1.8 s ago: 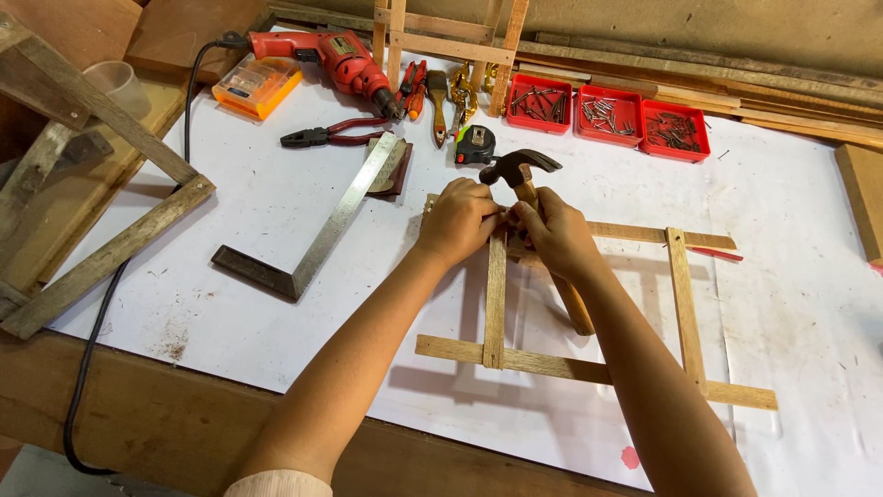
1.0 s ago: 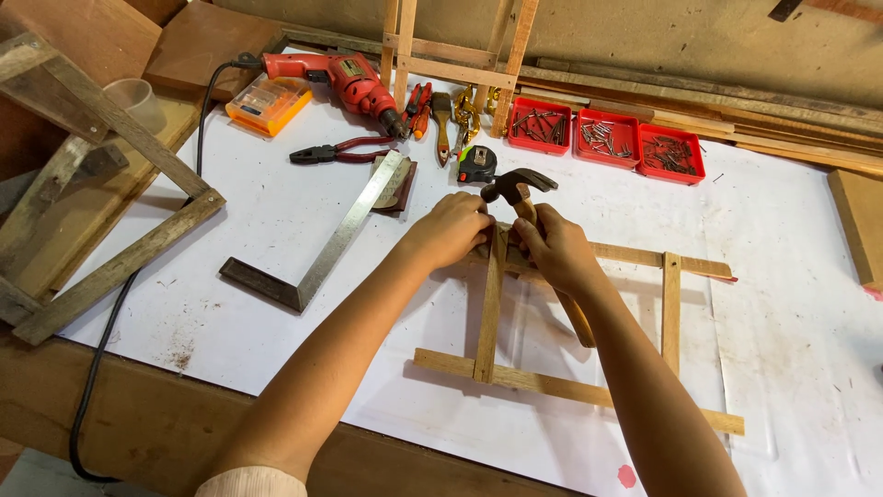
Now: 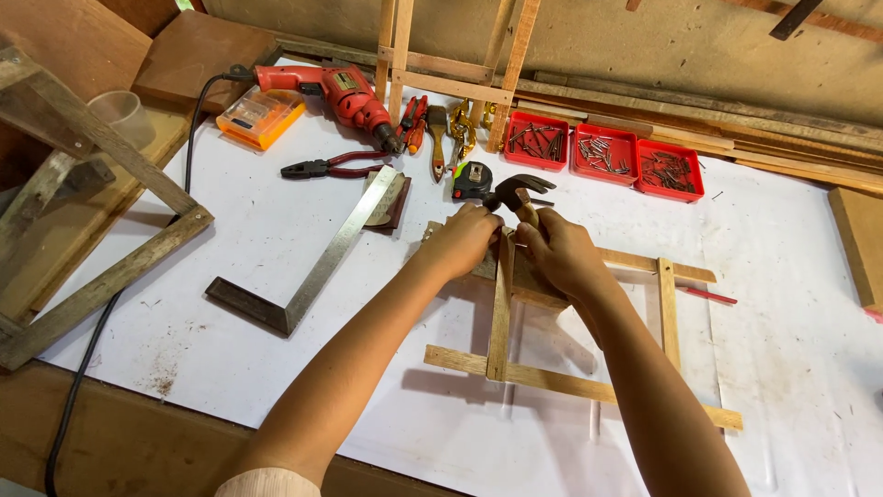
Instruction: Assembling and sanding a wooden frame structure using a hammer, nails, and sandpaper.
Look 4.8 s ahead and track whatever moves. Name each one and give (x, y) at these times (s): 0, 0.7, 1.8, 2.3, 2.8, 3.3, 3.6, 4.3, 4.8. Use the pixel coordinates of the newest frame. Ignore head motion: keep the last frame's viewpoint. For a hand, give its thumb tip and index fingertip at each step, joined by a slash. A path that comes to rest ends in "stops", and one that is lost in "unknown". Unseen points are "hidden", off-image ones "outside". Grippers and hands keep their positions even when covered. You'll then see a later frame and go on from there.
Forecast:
claw hammer: (550, 251) (568, 252) (578, 263) (577, 259) (569, 271) (572, 262) (571, 268) (570, 257) (561, 272)
left hand: (488, 236)/(499, 227) (507, 248)/(504, 223) (508, 244)/(508, 227) (508, 244)/(509, 224) (507, 244)/(503, 198) stops
right hand: (523, 227)/(528, 226) (546, 239)/(555, 238) (554, 250)/(566, 240) (557, 253)/(567, 232) (544, 261)/(559, 251) (547, 253)/(562, 239) (543, 255)/(561, 253) (546, 244)/(562, 238) (533, 259)/(547, 253)

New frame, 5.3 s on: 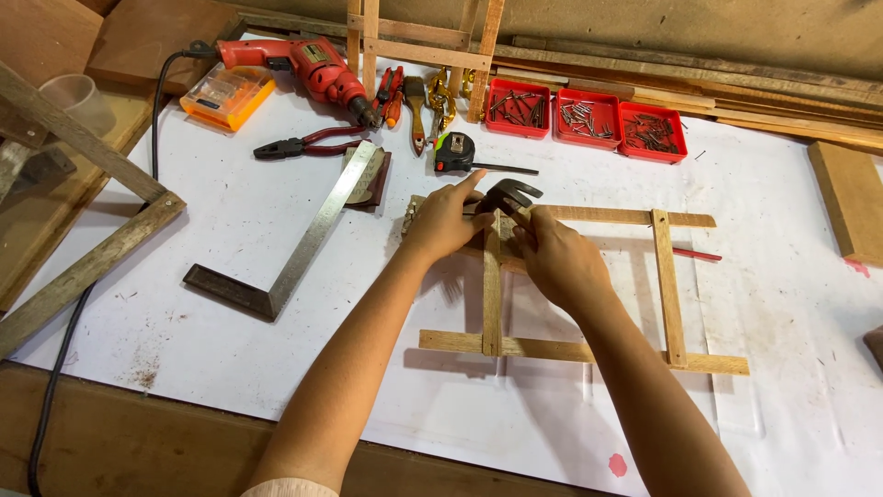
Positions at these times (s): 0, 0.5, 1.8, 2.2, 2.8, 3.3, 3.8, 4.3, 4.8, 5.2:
claw hammer: (548, 240) (582, 253) (810, 344) stops
ladder-shaped wooden frame: (579, 283) (574, 282) (570, 283) (570, 283) (570, 283) (570, 283) (567, 282) (573, 274) (592, 244) (568, 229)
left hand: (493, 219)/(485, 170) (516, 216)/(528, 164) (782, 296)/(793, 281) (771, 295)/(780, 281) (677, 269)/(686, 257) (498, 206)/(502, 197) (478, 204)/(474, 198) (480, 198)/(471, 199) (479, 203)/(472, 178) (488, 199)/(490, 196)
right hand: (515, 233)/(534, 226) (537, 230)/(556, 218) (802, 300)/(827, 293) (806, 295)/(836, 277) (689, 259)/(702, 242) (524, 230)/(530, 212) (487, 203)/(490, 199) (499, 209)/(502, 193) (519, 192)/(513, 173) (504, 206)/(485, 186)

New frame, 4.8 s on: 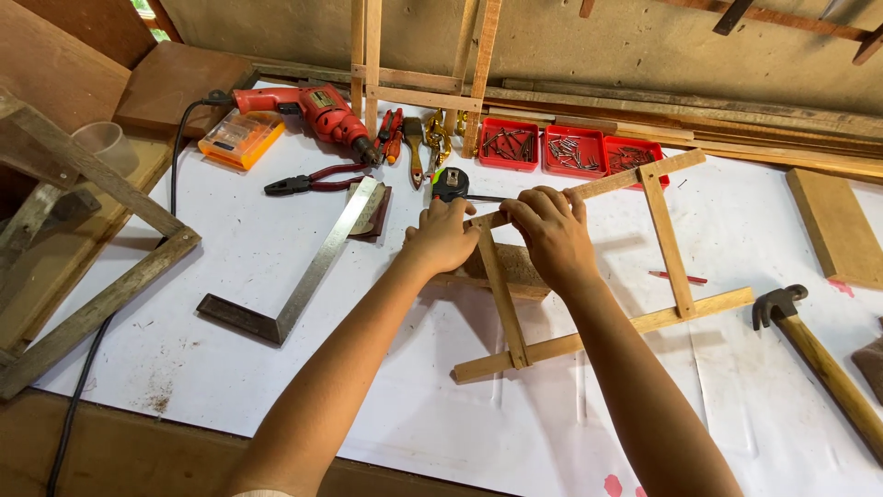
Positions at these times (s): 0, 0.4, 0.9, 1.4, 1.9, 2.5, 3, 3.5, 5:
ladder-shaped wooden frame: (586, 268) (562, 255) (534, 223) (500, 146) (453, 26) (429, 24) (427, 31) (424, 42) (422, 23)
left hand: (476, 231)/(469, 208) (484, 228)/(486, 224) (453, 223)/(449, 238) (415, 180)/(421, 173) (374, 94)/(372, 77) (369, 81)/(367, 66) (372, 91)/(370, 75) (370, 93)/(368, 77) (426, 168)/(427, 146)
right hand: (512, 220)/(506, 203) (498, 235)/(480, 217) (575, 228)/(626, 198) (589, 160)/(591, 125) (534, 52)/(540, 18) (494, 54)/(504, 30) (489, 55)/(497, 32) (485, 71)/(491, 56) (461, 138)/(464, 115)

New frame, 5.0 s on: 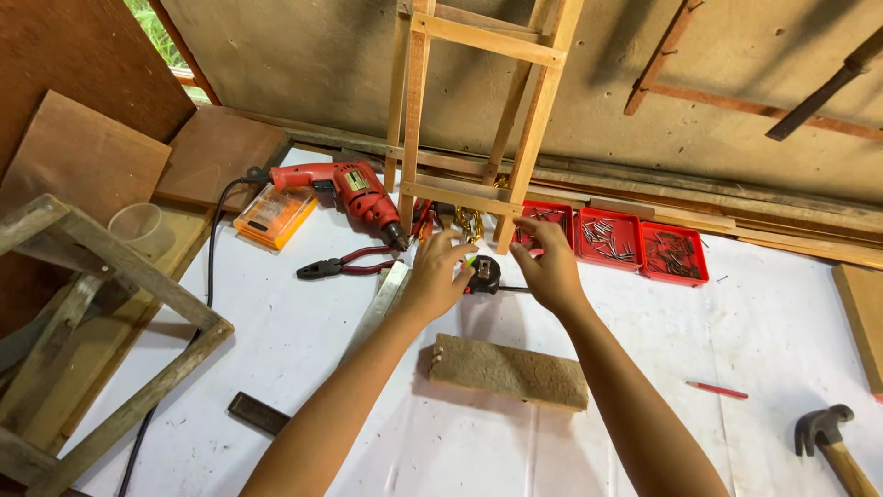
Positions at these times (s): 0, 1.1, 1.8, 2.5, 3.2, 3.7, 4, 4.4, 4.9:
thick rough wooden block: (508, 371) (605, 387) (773, 356) stops
left hand: (472, 272)/(474, 249) (601, 424)/(619, 404) (759, 379)/(789, 358) (718, 289)/(719, 280) (701, 286)/(698, 284) (687, 252)/(687, 251) (694, 246)/(698, 245) (686, 248)/(686, 249) (686, 276)/(698, 262)
right hand: (513, 246)/(517, 220) (616, 434)/(630, 377) (782, 393)/(800, 342) (734, 294)/(733, 286) (697, 288)/(705, 290) (690, 257)/(698, 259) (693, 251)/(699, 250) (687, 259)/(683, 260) (689, 275)/(691, 271)

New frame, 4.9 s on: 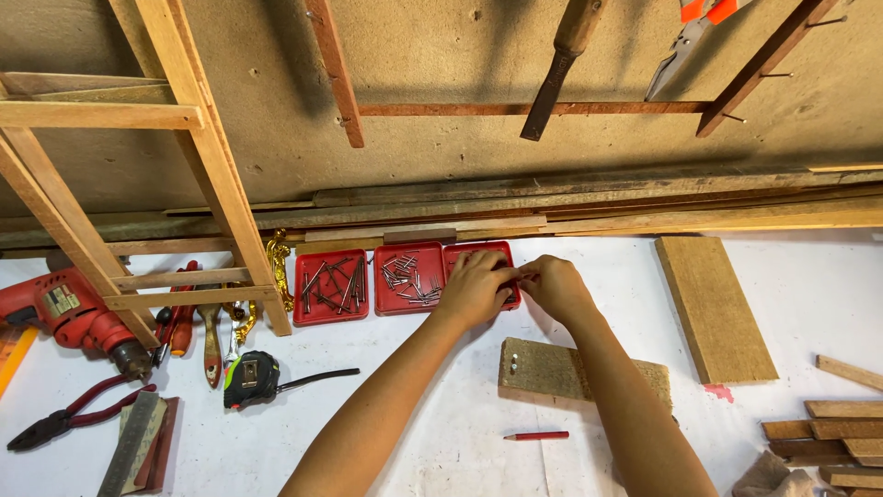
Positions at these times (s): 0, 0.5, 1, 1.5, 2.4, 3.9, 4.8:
left hand: (508, 293)/(519, 274) (510, 290)/(519, 279) (495, 300)/(487, 295) (506, 306)/(500, 300) (493, 322)/(491, 290) outside outside
right hand: (520, 285)/(524, 278) (527, 281)/(533, 282) (525, 301)/(525, 297) (539, 311)/(536, 306) (513, 307)/(511, 301) outside outside

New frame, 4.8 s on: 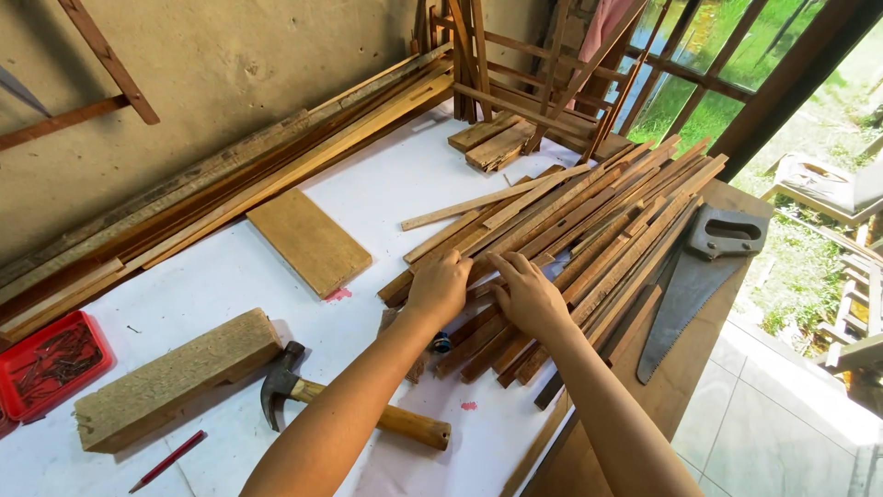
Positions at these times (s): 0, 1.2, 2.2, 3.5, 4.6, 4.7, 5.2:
thin flat wooden strip: hidden hidden hidden (553, 240) (383, 426) (349, 461) outside
long thin wooden slat: hidden (553, 224) (570, 240) stops
left hand: (457, 278)/(466, 268) (487, 293)/(480, 280) (462, 264)/(450, 252) (471, 285)/(467, 269) (342, 448)/(335, 428) (310, 489)/(304, 460) outside
right hand: (491, 287)/(490, 252) (525, 289)/(522, 243) (484, 281)/(474, 260) (487, 286)/(482, 265) (370, 452)/(347, 428) (329, 494)/(311, 468) outside

